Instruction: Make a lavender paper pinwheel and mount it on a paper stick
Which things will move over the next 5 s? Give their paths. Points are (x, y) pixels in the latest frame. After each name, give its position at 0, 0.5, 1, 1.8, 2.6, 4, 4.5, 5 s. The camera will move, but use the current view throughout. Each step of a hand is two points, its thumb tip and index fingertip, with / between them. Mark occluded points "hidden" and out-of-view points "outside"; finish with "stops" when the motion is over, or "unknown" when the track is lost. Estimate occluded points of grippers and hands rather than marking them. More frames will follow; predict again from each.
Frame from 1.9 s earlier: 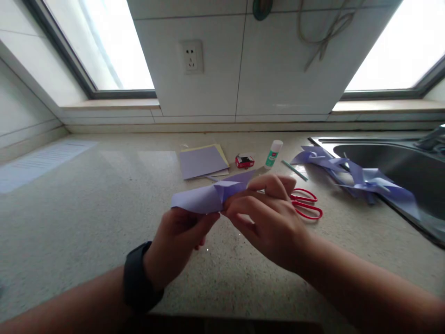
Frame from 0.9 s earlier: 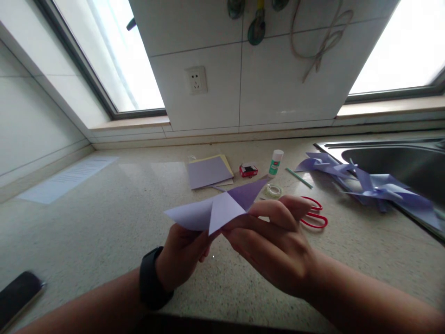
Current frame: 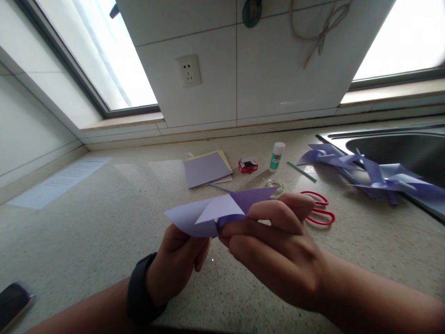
lavender paper pinwheel: (218, 212) (219, 211) (217, 211) (217, 211) (213, 211) (224, 225) (219, 233) (218, 234)
left hand: (209, 226)/(207, 241) (209, 227)/(209, 241) (209, 232)/(212, 237) (218, 242)/(213, 236) (216, 234)/(215, 236) (207, 250)/(206, 249) unknown
right hand: (238, 240)/(234, 250) (237, 235)/(235, 245) (233, 233)/(236, 241) (236, 232)/(239, 246) (230, 235)/(229, 238) (260, 211)/(252, 202) (236, 250)/(224, 225) (230, 232)/(221, 224)

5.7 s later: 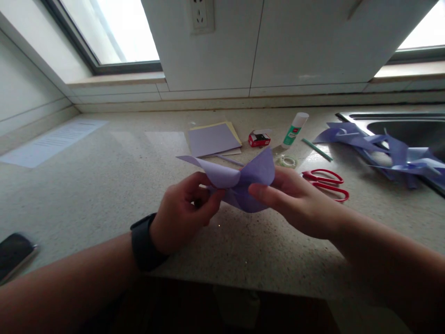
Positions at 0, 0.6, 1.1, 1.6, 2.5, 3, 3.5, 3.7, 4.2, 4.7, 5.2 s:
lavender paper pinwheel: (235, 184) (239, 182) (239, 184) (238, 187) (210, 178) (214, 170) (212, 170) (212, 170) (206, 170) (206, 169) (216, 177)
left hand: (222, 194)/(222, 189) (222, 196)/(222, 191) (221, 196)/(222, 195) (221, 194)/(224, 195) (217, 189)/(198, 179) (205, 177)/(215, 180) (219, 177)/(219, 177) (219, 180)/(218, 180) (218, 175)/(219, 179) (215, 174)/(217, 177) (222, 180)/(222, 179)
right hand: (245, 192)/(232, 189) (253, 186)/(247, 194) (253, 194)/(238, 194) (252, 199)/(236, 199) (236, 227)/(215, 184) (236, 212)/(218, 173) (237, 210)/(218, 176) (239, 205)/(220, 179) (235, 208)/(214, 182) (236, 209)/(218, 190) (254, 174)/(251, 160)

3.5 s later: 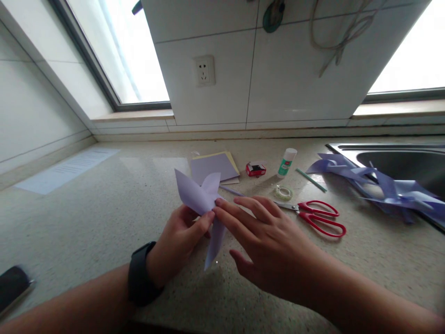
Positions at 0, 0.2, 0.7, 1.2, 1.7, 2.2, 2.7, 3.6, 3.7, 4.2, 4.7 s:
lavender paper pinwheel: (209, 204) (210, 203) (204, 203) (204, 203) (213, 211) (225, 222) (226, 221) (216, 210) (216, 210) (214, 206) (213, 206)
thin lavender paper stick: (238, 194) (238, 194) (238, 194) (238, 194) (238, 194) (238, 194) (238, 194) (238, 194) (247, 201) (248, 201) (251, 203)
left hand: (215, 211)/(216, 210) (215, 214)/(215, 212) (214, 210)/(216, 212) (212, 208)/(214, 210) (218, 215)/(219, 213) (228, 230)/(231, 229) (227, 230)/(230, 227) (217, 214)/(219, 207) (218, 214)/(219, 207) (216, 211)/(217, 205) (215, 209)/(217, 205)
right hand: (233, 245)/(214, 210) (235, 241)/(216, 213) (231, 243)/(211, 216) (232, 245)/(214, 224) (247, 210)/(244, 197) (227, 231)/(228, 210) (231, 230)/(226, 212) (258, 201)/(259, 198) (257, 205)/(258, 203) (267, 204)/(253, 194) (274, 209)/(263, 202)

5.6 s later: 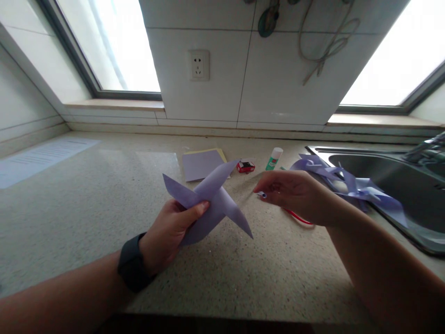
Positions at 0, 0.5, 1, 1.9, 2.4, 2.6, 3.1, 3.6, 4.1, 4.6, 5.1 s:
lavender paper pinwheel: (209, 199) (211, 200) (210, 201) (206, 197) (204, 195) (204, 195) (204, 195) (211, 206) (212, 207) (214, 212) (215, 214)
thin lavender paper stick: (261, 195) (290, 189) (275, 194) (262, 240) (250, 252) (249, 258) (256, 240) (247, 216) (242, 216) stops
left hand: (211, 203)/(212, 199) (213, 203)/(213, 201) (212, 204)/(211, 202) (210, 200)/(208, 196) (208, 198)/(205, 195) (207, 198)/(205, 195) (206, 197)/(206, 195) (216, 213)/(215, 212) (215, 216)/(215, 214) (216, 222)/(218, 219) (217, 221)/(219, 222)
right hand: (259, 197)/(256, 194) (270, 178)/(267, 171) (262, 176)/(261, 171) (257, 239)/(251, 242) (248, 248)/(248, 246) (249, 256)/(246, 256) (265, 242)/(262, 247) (233, 218)/(234, 219) (234, 218)/(233, 219) (233, 225)/(231, 225) (233, 225)/(234, 225)

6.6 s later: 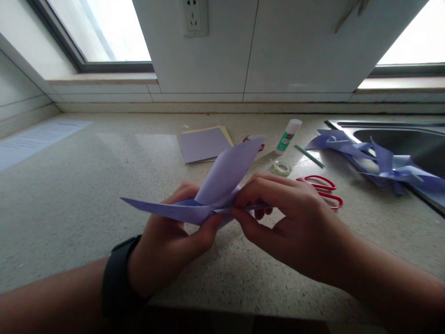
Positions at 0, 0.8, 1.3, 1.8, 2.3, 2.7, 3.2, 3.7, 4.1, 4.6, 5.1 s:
left hand: (222, 217)/(221, 206) (215, 206)/(213, 214) (215, 199)/(218, 203) (215, 202)/(219, 205) (214, 203)/(214, 211) (215, 205)/(222, 203) (219, 211)/(221, 209) (222, 210)/(217, 213) (222, 210)/(213, 217) (223, 210)/(220, 204) (222, 212)/(222, 210)
right hand: (240, 215)/(237, 215) (236, 215)/(234, 217) (238, 214)/(240, 217) (234, 213)/(240, 218) (235, 211)/(241, 217) (236, 209)/(241, 215) (233, 211)/(237, 215) (232, 210)/(234, 214) (233, 211)/(232, 215) (238, 212)/(234, 216) (237, 212)/(233, 218)

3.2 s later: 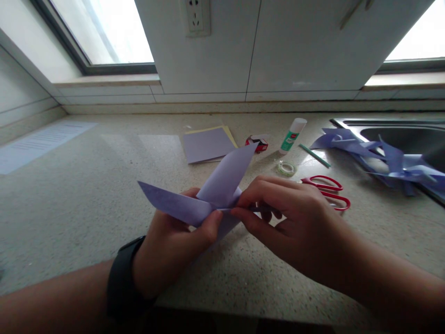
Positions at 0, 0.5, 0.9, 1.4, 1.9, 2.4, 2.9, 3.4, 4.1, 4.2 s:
lavender paper pinwheel: (216, 201) (216, 201) (217, 201) (217, 202) (217, 204) (217, 199) (214, 203) (211, 192) (243, 150) (250, 128)
thin lavender paper stick: (261, 210) (262, 209) (262, 208) (263, 209) (264, 210) (268, 204) (264, 209) (264, 198) (289, 185) (295, 183)
left hand: (223, 212)/(224, 210) (225, 211)/(220, 215) (225, 211)/(216, 218) (226, 212)/(224, 205) (226, 213)/(225, 211) (222, 207)/(220, 202) (222, 211)/(220, 206) (224, 197)/(224, 198) (200, 181)/(218, 195) (219, 194)/(225, 197)
right hand: (236, 212)/(241, 216) (235, 212)/(238, 215) (237, 212)/(236, 216) (242, 213)/(238, 218) (240, 213)/(237, 219) (242, 208)/(239, 210) (240, 212)/(234, 213) (248, 201)/(244, 204) (262, 176)/(257, 171) (269, 162)/(267, 164)

